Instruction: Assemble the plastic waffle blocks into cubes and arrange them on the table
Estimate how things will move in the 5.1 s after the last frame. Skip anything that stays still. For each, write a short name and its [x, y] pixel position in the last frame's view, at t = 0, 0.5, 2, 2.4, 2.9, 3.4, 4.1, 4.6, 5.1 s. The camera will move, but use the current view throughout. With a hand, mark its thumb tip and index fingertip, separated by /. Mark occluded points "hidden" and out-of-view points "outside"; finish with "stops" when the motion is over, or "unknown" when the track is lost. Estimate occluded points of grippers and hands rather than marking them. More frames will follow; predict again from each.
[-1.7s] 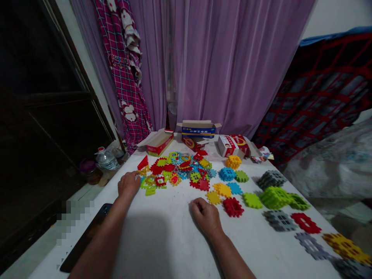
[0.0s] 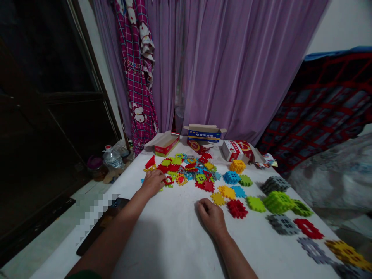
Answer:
red window waffle block: [168, 181] [182, 181] [231, 203] [238, 204] stops
left hand: [165, 183]/[168, 181] [179, 181]/[178, 184] [195, 194]/[196, 194] [196, 195]/[195, 195] [196, 195]/[196, 195] [193, 191]/[194, 191] [163, 166]/[163, 164] [173, 179]/[174, 175] [178, 175]/[179, 174]
right hand: [199, 203]/[198, 207] [202, 202]/[200, 197] [231, 210]/[237, 213] [239, 211]/[245, 215] [237, 211]/[245, 215] [213, 210]/[211, 214] [205, 207]/[203, 214] stops

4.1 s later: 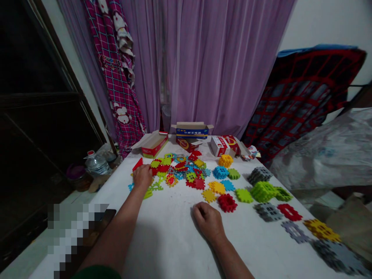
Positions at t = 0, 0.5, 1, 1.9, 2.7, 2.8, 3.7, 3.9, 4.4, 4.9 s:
red window waffle block: hidden [165, 179] [167, 182] [193, 193] [201, 200] [207, 201] [227, 199] stops
left hand: [151, 169]/[152, 167] [163, 181]/[164, 177] [168, 177]/[169, 175] [191, 191]/[185, 191] [200, 198]/[199, 199] [199, 197]/[198, 198] [199, 200]/[197, 199] [199, 201]/[197, 199] [166, 179]/[166, 177] [167, 188]/[166, 180]
right hand: [196, 207]/[195, 213] [196, 207]/[195, 213] [196, 208]/[195, 213] [199, 205]/[201, 198] [204, 207]/[207, 202] [210, 208]/[213, 204] [226, 205]/[236, 207] [228, 205]/[237, 208] [216, 214]/[220, 227] [206, 217]/[212, 230]

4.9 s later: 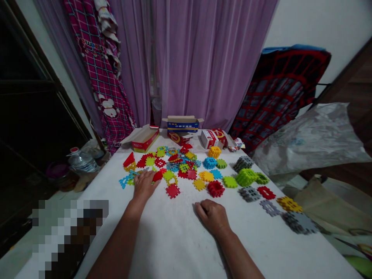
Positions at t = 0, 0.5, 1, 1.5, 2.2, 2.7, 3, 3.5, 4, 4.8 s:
red window waffle block: [160, 163] [160, 163] [160, 163] [160, 163] [159, 160] [192, 181] [193, 187] [191, 191] [211, 186] [216, 186]
left hand: [159, 180]/[158, 173] [153, 176]/[147, 167] [158, 181]/[153, 173] [157, 170]/[157, 169] [158, 163]/[160, 164] [189, 186]/[189, 190] [190, 189]/[189, 193] [188, 185]/[188, 187] [186, 181]/[186, 180] [177, 178]/[177, 177]
right hand: [197, 203]/[202, 215] [198, 203]/[203, 214] [197, 202]/[202, 213] [190, 197]/[196, 208] [191, 197]/[195, 208] [197, 193]/[197, 186] [199, 192]/[199, 189] [195, 201]/[196, 190] [210, 194]/[215, 191] [216, 191]/[222, 192]

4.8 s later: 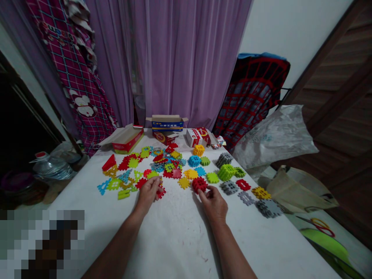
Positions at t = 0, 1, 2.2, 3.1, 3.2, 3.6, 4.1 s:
left hand: [160, 179]/[161, 178] [140, 166]/[135, 161] [137, 159]/[134, 162] [168, 185]/[166, 182] [169, 185]/[167, 183] stops
right hand: [199, 188]/[205, 188] [171, 200]/[173, 207] [171, 200]/[173, 207] [175, 197]/[178, 186] [175, 197]/[178, 187] [175, 196]/[179, 191] [176, 198]/[178, 186]

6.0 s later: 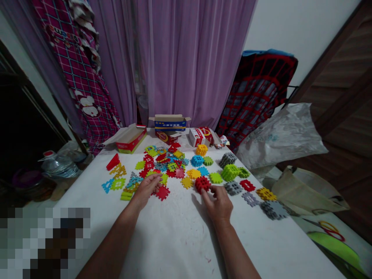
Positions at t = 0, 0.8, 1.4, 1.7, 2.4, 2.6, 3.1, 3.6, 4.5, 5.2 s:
red window waffle block: hidden hidden hidden hidden [173, 180] [177, 185] [177, 193] [177, 186] [203, 182] [203, 182]
left hand: [162, 177]/[162, 175] [157, 189]/[159, 184] [152, 171]/[151, 165] [146, 169]/[146, 167] [172, 184]/[168, 183] [176, 189]/[172, 188] [174, 187]/[174, 186] [175, 186]/[171, 189] [173, 183]/[171, 187] [168, 180]/[166, 184]
right hand: [204, 189]/[207, 190] [179, 203]/[181, 209] [178, 198]/[179, 204] [178, 197]/[179, 204] [182, 192]/[182, 187] [184, 189]/[183, 186] [185, 190]/[182, 191] [183, 195]/[185, 190] [205, 187]/[211, 187] [195, 193]/[194, 189]

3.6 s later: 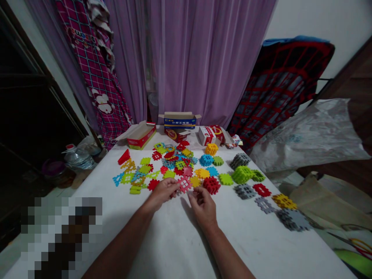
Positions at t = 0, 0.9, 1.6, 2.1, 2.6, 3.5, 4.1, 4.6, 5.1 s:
red window waffle block: [184, 184] [211, 182] stops
red window waffle block: [156, 156] [156, 156] [156, 156] [156, 156] [156, 156] [156, 156] [156, 155] [167, 166] [176, 176]
solid red waffle block: [170, 189] [170, 189] [170, 189] [170, 189] [170, 189] [167, 181] [167, 181] [167, 181] hidden
left hand: [183, 184]/[178, 187] [180, 181]/[178, 185] [175, 177]/[173, 181] [170, 185]/[169, 187] [170, 187]/[168, 189] [168, 190]/[172, 181] [158, 161]/[157, 159] [163, 164]/[164, 168] [174, 177]/[173, 180]
right hand: [190, 194]/[193, 190] [214, 188]/[220, 189] [202, 193]/[202, 189] [195, 191]/[197, 182] [195, 191]/[198, 181] [183, 187]/[179, 186] [181, 182]/[178, 184] [181, 182]/[180, 180] [183, 182]/[183, 181]

